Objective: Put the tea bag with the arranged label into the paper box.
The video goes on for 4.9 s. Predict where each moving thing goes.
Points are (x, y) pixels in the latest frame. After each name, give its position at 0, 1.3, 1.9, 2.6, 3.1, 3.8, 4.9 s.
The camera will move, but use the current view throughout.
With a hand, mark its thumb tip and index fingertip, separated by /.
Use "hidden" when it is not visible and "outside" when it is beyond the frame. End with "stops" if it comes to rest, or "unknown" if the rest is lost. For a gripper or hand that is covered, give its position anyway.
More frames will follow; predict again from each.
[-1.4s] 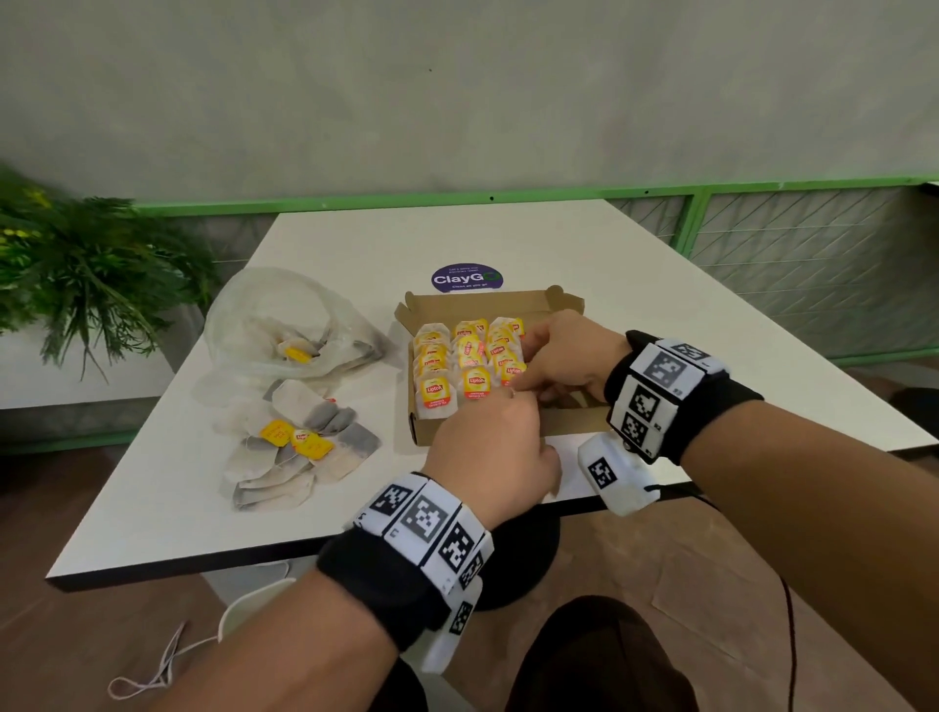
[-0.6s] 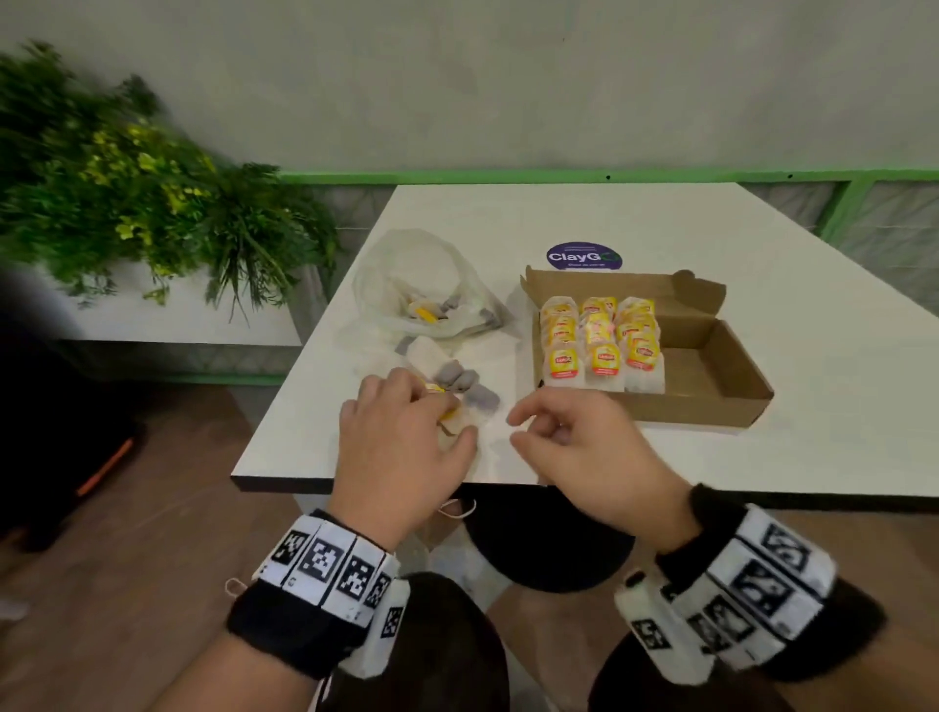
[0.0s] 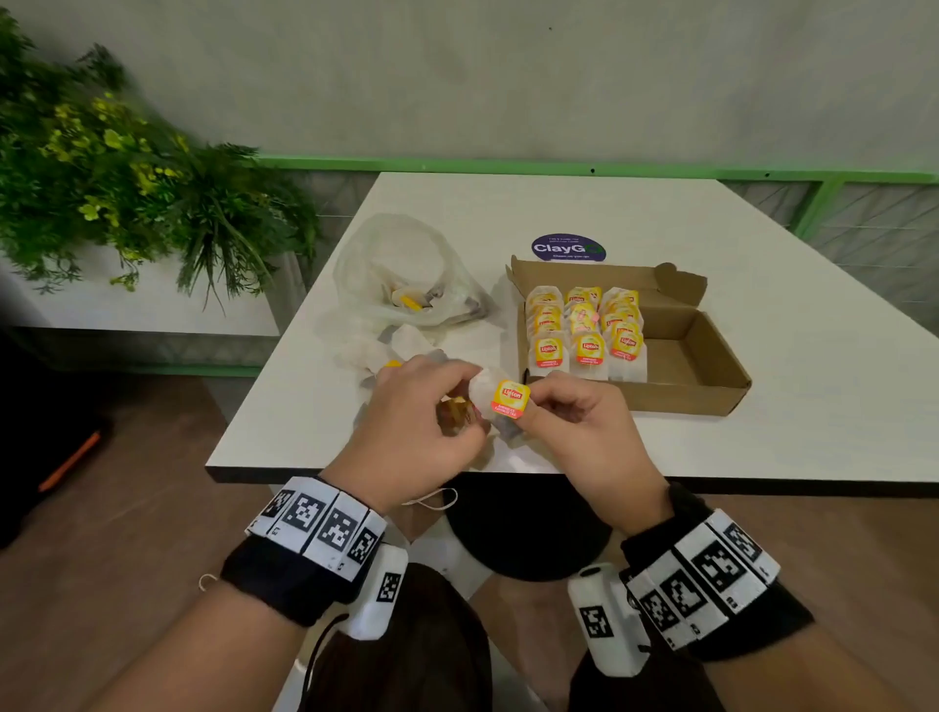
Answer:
tea bag with yellow Lipton label: (496, 402) (600, 395) (567, 410) (543, 405) (547, 405) (557, 405) (567, 400)
left hand: (490, 419)/(492, 398) (411, 370)/(443, 373) (528, 417)/(533, 410) (490, 379)/(500, 351) (487, 382)/(481, 341) (472, 371)/(482, 348) (470, 369)/(488, 345)
right hand: (500, 399)/(503, 407) (605, 393)/(592, 390) (556, 395)/(537, 386) (503, 404)/(517, 406) (506, 414)/(511, 393) (530, 394)/(524, 399) (534, 386)/(526, 386)

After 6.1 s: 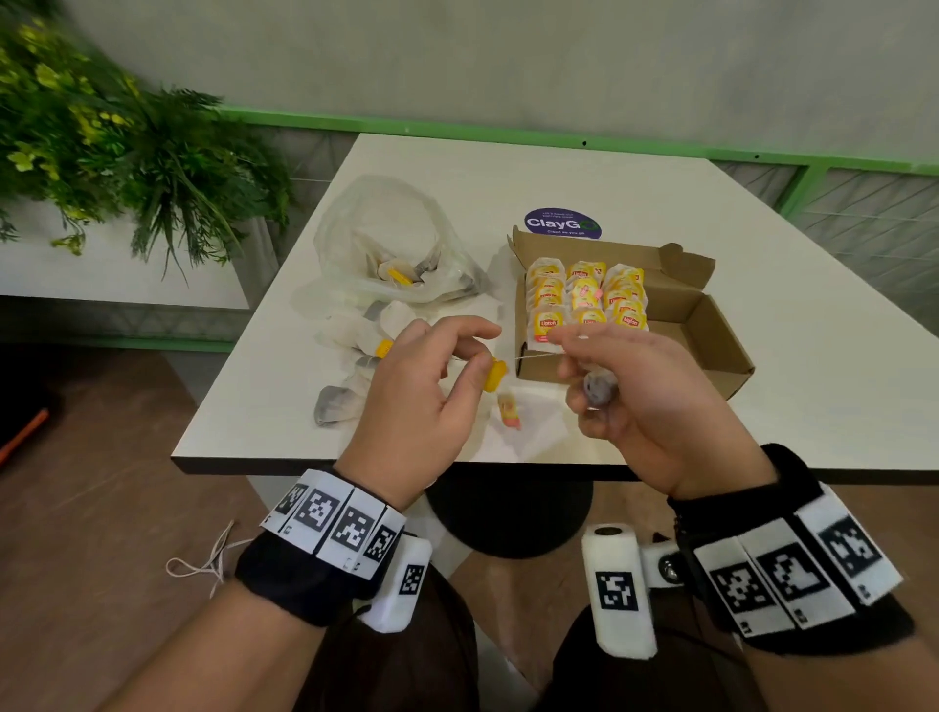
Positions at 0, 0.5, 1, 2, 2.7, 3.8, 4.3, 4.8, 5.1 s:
tea bag with yellow Lipton label: (599, 386) (622, 415) (613, 399) (579, 374) (567, 347) (539, 342) (544, 320) (523, 306) (536, 298)
left hand: (479, 359)/(494, 332) (442, 332)/(457, 318) (448, 334)/(443, 305) (518, 410)/(527, 347) (515, 384)/(520, 378) (505, 373)/(509, 374) (527, 396)/(526, 390) (479, 363)/(480, 399) (527, 356)/(505, 401)
right hand: (562, 340)/(543, 341) (574, 371)/(576, 387) (582, 346)/(567, 355) (577, 347)/(571, 337) (568, 326)/(556, 294) (531, 331)/(547, 292) (534, 311)/(553, 276) (509, 296)/(529, 260) (526, 285)/(550, 258)

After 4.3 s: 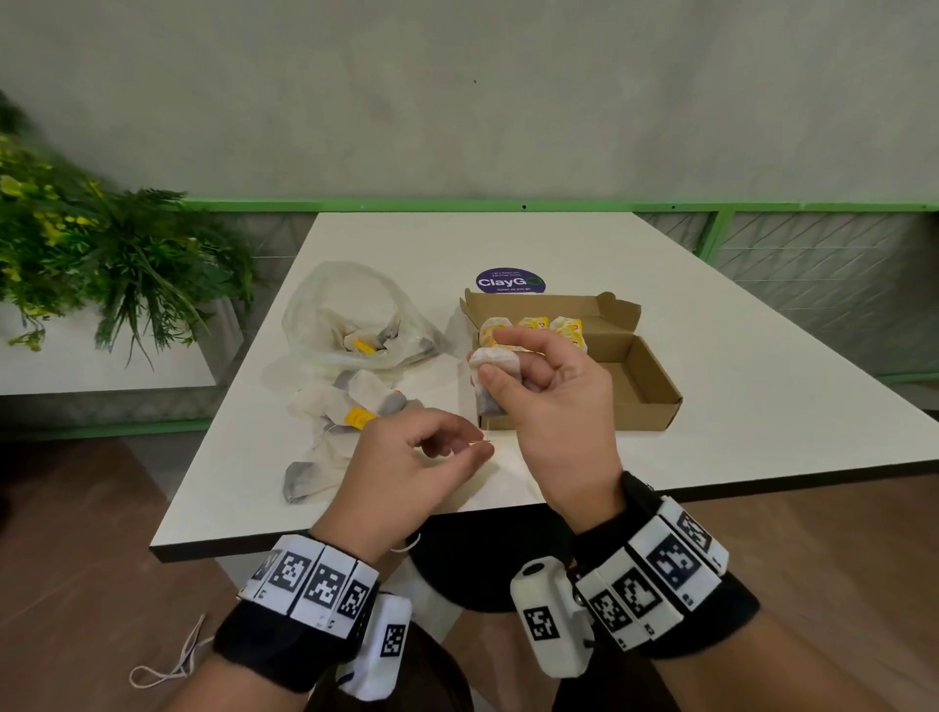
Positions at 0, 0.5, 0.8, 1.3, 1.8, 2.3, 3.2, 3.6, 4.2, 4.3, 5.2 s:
tea bag with yellow Lipton label: (493, 377) (473, 368) (482, 360) (492, 443) (516, 461) (510, 467) (503, 480) (505, 477) (482, 475) (492, 481) (500, 493)
left hand: (486, 446)/(485, 441) (440, 421)/(444, 454) (480, 412)/(464, 454) (469, 426)/(466, 377) (475, 420)/(486, 403) (479, 437)/(496, 424) (487, 464)/(503, 441) (502, 472)/(491, 414) (474, 450)/(474, 424) (472, 452)/(473, 420) (505, 443)/(513, 456)
right hand: (483, 370)/(495, 339) (461, 360)/(472, 329) (473, 349)/(490, 325) (474, 432)/(466, 377) (498, 454)/(487, 392) (492, 459)/(487, 389) (492, 484)/(503, 398) (498, 469)/(517, 410) (486, 477)/(487, 441) (497, 471)/(498, 438) (510, 461)/(497, 456)

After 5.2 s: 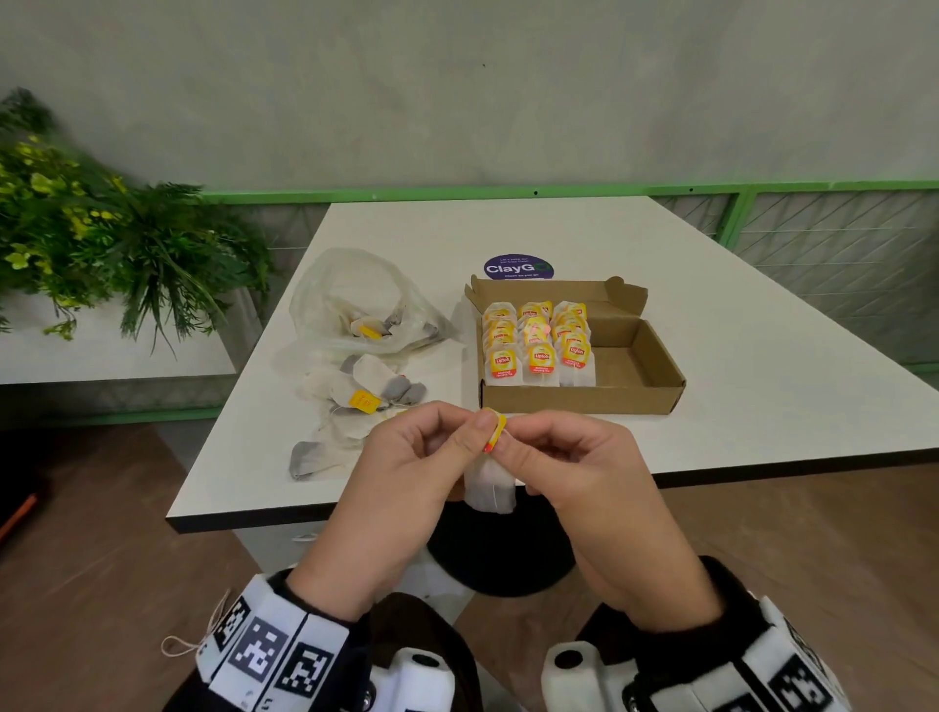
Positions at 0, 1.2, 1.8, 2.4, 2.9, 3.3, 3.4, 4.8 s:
tea bag with yellow Lipton label: (490, 470) (501, 441) (513, 438) (510, 445) (510, 443) (510, 450) (511, 450) (547, 379)
left hand: (495, 420)/(505, 435) (511, 487)/(485, 452) (498, 483)/(496, 456) (475, 457)/(484, 445) (511, 467)/(496, 440) (491, 459)/(500, 450) (494, 462)/(503, 454) (507, 412)/(504, 387)
right hand: (499, 438)/(489, 434) (525, 424)/(519, 424) (519, 434)/(522, 422) (521, 435)/(520, 417) (519, 437)/(522, 410) (512, 440)/(519, 416) (511, 439)/(520, 417) (549, 368)/(553, 355)

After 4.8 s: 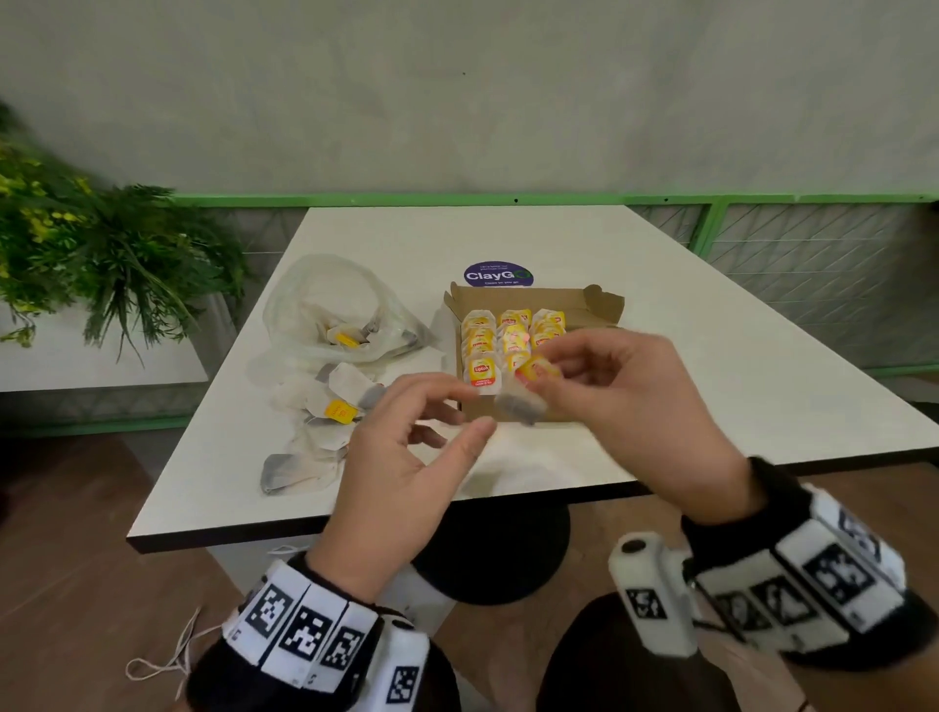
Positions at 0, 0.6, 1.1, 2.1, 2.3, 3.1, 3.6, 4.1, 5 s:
tea bag with yellow Lipton label: (524, 389) (557, 373) stops
tea bag with yellow Lipton label: (383, 406) (383, 406) (383, 406) (383, 406) (383, 406) (387, 406) (424, 428) (472, 419) (486, 406)
left hand: (484, 423)/(481, 398) (398, 402)/(401, 399) (399, 404)/(401, 403) (391, 403)/(395, 403) (370, 397)/(372, 399) (386, 394)/(378, 401) (412, 416)/(426, 383) (416, 429)/(427, 404) (454, 428)/(465, 418)
right hand: (526, 378)/(530, 365) (560, 382)/(558, 366) (555, 372)/(559, 359) (554, 394)/(558, 383) (557, 385)/(559, 378) (443, 450)/(436, 456) (446, 422)/(449, 384) (481, 411)/(483, 419) (498, 396)/(508, 400)

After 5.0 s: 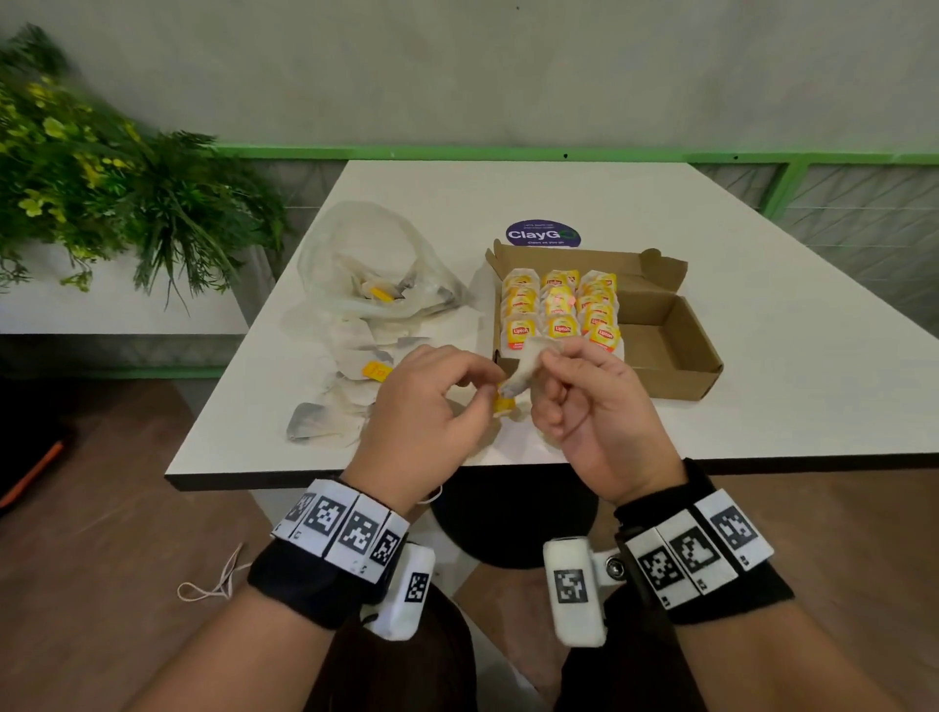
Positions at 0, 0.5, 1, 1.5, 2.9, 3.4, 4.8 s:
tea bag with yellow Lipton label: (527, 367) (506, 388) (502, 396) (513, 391) (533, 380) (520, 395) (490, 404)
left hand: (490, 389)/(502, 380) (474, 378)/(489, 336) (465, 378)/(476, 344) (485, 399)/(509, 362) (480, 420)/(491, 379) (434, 367)/(436, 357) (499, 392)/(497, 370)
right hand: (539, 358)/(551, 362) (517, 376)/(521, 381) (507, 384)/(502, 366) (514, 380)/(513, 383) (537, 367)/(527, 369) (521, 382)/(516, 383) (506, 387)/(498, 383)

